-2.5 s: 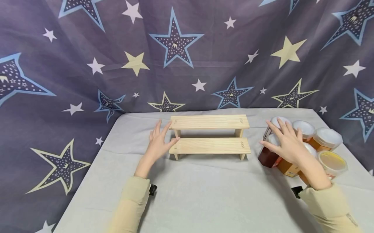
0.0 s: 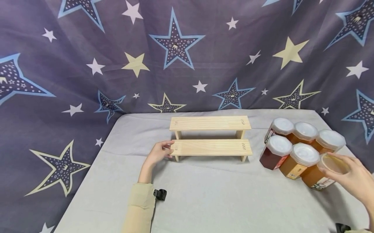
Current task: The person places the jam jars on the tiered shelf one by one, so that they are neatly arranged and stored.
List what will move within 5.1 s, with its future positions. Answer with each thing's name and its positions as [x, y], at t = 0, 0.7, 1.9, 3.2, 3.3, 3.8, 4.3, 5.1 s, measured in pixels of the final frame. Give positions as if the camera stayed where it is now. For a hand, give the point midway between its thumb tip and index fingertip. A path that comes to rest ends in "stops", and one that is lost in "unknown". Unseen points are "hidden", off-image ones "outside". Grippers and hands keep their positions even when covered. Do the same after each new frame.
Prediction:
amber jam jar with yellowish lid and white floral label: [325, 172] [325, 171] [341, 153] [315, 130] [309, 128] [280, 120] [246, 117] [205, 113]
right hand: [321, 160] [321, 158] [340, 137] [311, 119] [304, 117] [274, 109] [239, 106] [196, 103]

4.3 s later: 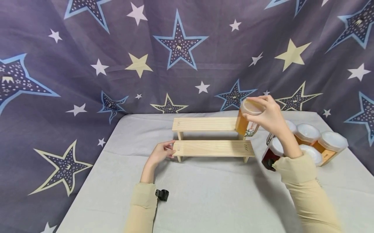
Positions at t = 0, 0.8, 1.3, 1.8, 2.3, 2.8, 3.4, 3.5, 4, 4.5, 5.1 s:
amber jam jar with yellowish lid and white floral label: [250, 117] [209, 114] [196, 112] [190, 112] stops
right hand: [242, 107] [200, 104] [185, 101] [179, 101] [179, 101] [182, 102] [194, 108] [196, 110] [217, 117] [241, 121] [264, 132]

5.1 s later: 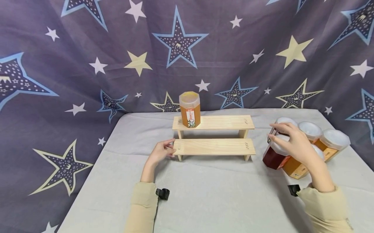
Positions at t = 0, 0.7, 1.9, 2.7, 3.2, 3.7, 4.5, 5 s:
amber jam jar with white lid and orange label: [301, 164] [301, 164] [301, 164] [301, 161] [301, 161] [306, 161] [313, 153] [316, 149]
right hand: [266, 131] [290, 143] [299, 151] [297, 152] [297, 152] [305, 151] [311, 143] [316, 138]

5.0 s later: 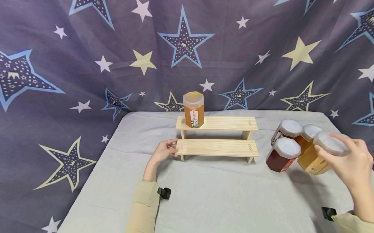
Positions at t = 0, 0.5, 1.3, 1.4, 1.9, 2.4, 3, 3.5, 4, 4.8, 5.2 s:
amber jam jar with white lid and orange label: [322, 153] [328, 146] [303, 137] [298, 135] [276, 127] [256, 122] [231, 117] [221, 113] [216, 110] stops
right hand: [321, 141] [325, 131] [300, 123] [295, 122] [271, 115] [249, 110] [224, 106] [213, 103] [208, 100] [209, 101] [213, 104]

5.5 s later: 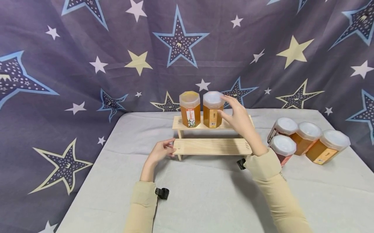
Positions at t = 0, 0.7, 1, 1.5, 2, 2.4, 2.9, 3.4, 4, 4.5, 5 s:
right hand: [216, 104] [231, 114] [240, 118] [254, 126] [263, 134] [272, 140] [276, 143] [275, 143] [272, 144] stops

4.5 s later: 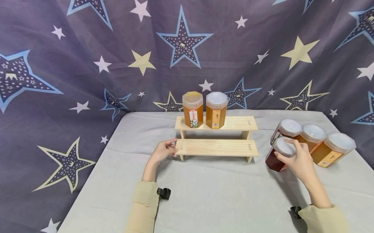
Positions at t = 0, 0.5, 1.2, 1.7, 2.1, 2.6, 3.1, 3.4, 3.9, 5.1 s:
dark red jam jar with white lid and red label: [280, 154] [280, 154] [280, 152] [280, 141] [273, 133] [268, 124] [261, 120] [256, 118] [249, 114] [238, 111]
right hand: [276, 146] [277, 147] [276, 143] [276, 130] [270, 121] [263, 113] [256, 108] [251, 106] [243, 101] [231, 100]

